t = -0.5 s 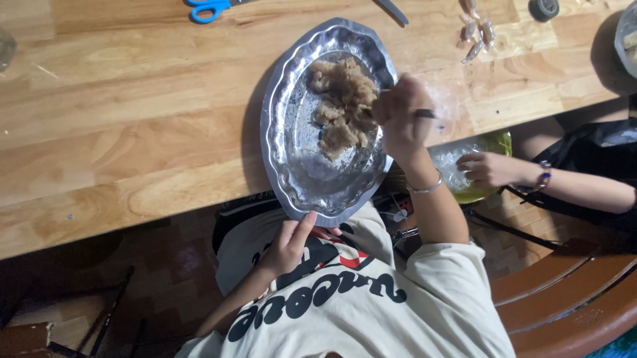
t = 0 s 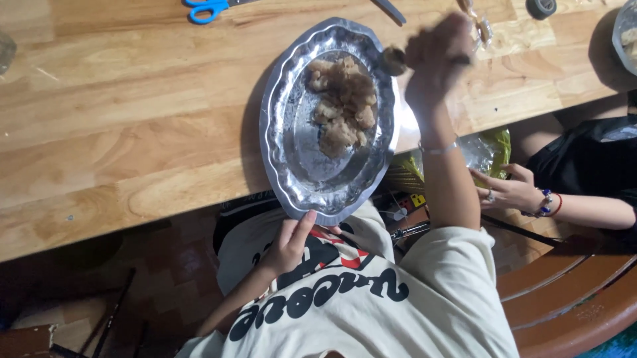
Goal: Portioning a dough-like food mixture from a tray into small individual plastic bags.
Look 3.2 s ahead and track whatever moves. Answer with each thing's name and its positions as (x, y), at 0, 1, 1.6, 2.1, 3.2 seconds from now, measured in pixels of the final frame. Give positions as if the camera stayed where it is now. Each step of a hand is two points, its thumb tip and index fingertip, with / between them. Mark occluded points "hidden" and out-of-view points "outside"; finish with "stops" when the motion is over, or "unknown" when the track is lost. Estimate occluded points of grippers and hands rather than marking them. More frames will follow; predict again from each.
metal spoon: (410, 61) (395, 65) (379, 74) (352, 155) (346, 133)
beige dough mixture: (343, 103) (344, 101) (334, 104) (331, 129) (320, 126)
left hand: (314, 212)/(337, 227) (315, 212)/(339, 229) (318, 215)/(344, 228) (312, 222)/(319, 245) (320, 214)/(341, 228)
right hand: (457, 27)/(436, 41) (477, 22)/(439, 54) (452, 38)/(422, 77) (383, 246)/(363, 233) (369, 123)/(366, 156)

